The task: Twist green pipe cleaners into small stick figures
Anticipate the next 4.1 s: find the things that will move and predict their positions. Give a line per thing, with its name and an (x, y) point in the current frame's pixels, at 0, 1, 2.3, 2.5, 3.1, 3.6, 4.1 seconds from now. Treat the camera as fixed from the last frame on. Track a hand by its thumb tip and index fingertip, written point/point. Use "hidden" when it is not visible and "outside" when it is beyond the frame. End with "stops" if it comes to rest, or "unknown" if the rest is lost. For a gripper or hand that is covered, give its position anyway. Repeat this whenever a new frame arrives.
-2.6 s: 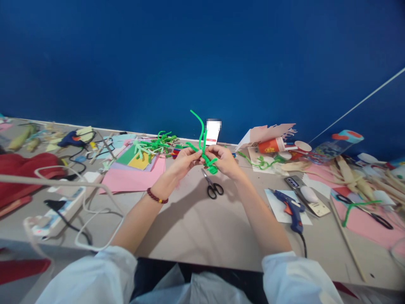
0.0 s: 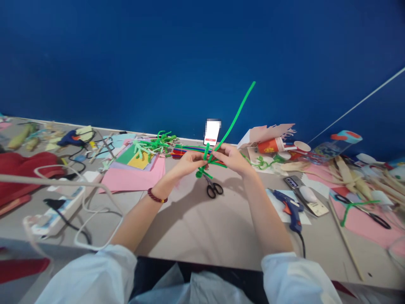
green pipe cleaner figure: (206, 161) (204, 160) (206, 155) (202, 154) (200, 158) (202, 155) (199, 156)
left hand: (209, 163)/(210, 165) (206, 161)/(207, 165) (203, 156)/(206, 156) (202, 154)/(203, 156) (207, 157)/(204, 160) stops
right hand: (212, 153)/(212, 153) (212, 148)/(216, 152) (205, 152)/(210, 159) (205, 152)/(206, 156) (206, 155)/(205, 157) (208, 151)/(208, 153) (208, 152)/(204, 152)

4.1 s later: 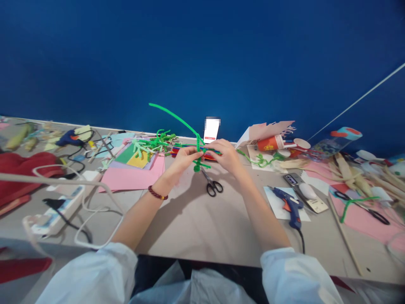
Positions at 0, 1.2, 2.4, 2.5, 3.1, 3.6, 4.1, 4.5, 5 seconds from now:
right hand: (207, 150)/(203, 150) (204, 155)/(203, 157) (208, 151)/(205, 153) (208, 151)/(205, 154) (208, 152)/(211, 157) (206, 153)/(204, 153) (207, 154)/(208, 160) (206, 157)/(203, 155) (206, 152)/(207, 156)

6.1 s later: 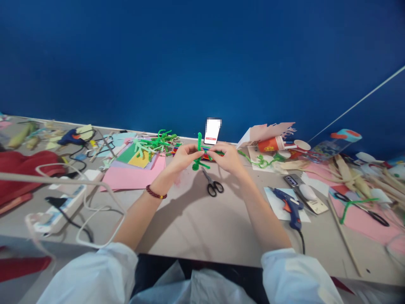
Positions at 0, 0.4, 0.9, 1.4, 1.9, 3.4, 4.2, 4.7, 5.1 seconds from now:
right hand: (209, 151)/(207, 155) (210, 148)/(210, 156) (209, 153)/(203, 141) (207, 151)/(211, 156) (209, 150)/(214, 151) (213, 149)/(207, 140) (206, 147)/(208, 153) (205, 148)/(205, 147) (206, 150)/(202, 146)

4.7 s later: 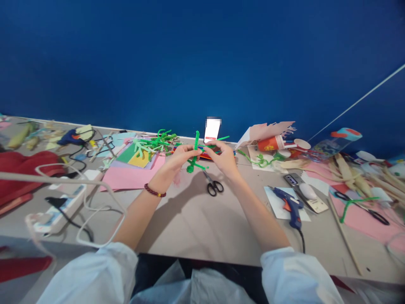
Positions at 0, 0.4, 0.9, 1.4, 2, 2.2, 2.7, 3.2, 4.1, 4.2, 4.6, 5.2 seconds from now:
right hand: (205, 148)/(205, 146) (206, 150)/(202, 145) (206, 151)/(205, 144) (206, 147)/(205, 152) (208, 153)/(203, 154) (207, 153)/(202, 154) (210, 153)/(206, 155) (206, 151)/(203, 153) (214, 150)/(209, 150) (214, 149)/(209, 149) (209, 151)/(204, 151) (209, 151)/(205, 153)

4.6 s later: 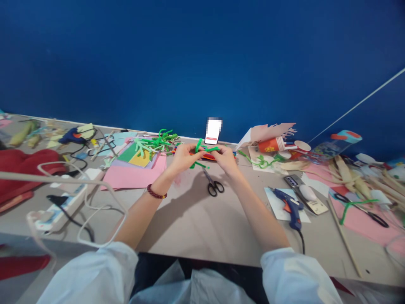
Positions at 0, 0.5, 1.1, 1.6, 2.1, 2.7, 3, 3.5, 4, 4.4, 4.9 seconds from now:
left hand: (207, 153)/(203, 153) (204, 156)/(200, 160) (209, 161)/(208, 163) (207, 150)/(204, 151) (203, 155)/(203, 156) (201, 148)/(199, 149) (205, 156)/(199, 161) (206, 150)/(204, 152) (208, 155)/(207, 154) (202, 149)/(201, 150) (212, 158)/(212, 161)
right hand: (210, 151)/(205, 151) (211, 151)/(206, 154) (214, 157)/(211, 159) (209, 156)/(206, 157) (212, 149)/(207, 152) (208, 154)/(206, 159) (214, 153)/(210, 157) (210, 158)/(207, 158) (211, 157)/(206, 157) (209, 156)/(206, 164) (216, 149)/(213, 152)

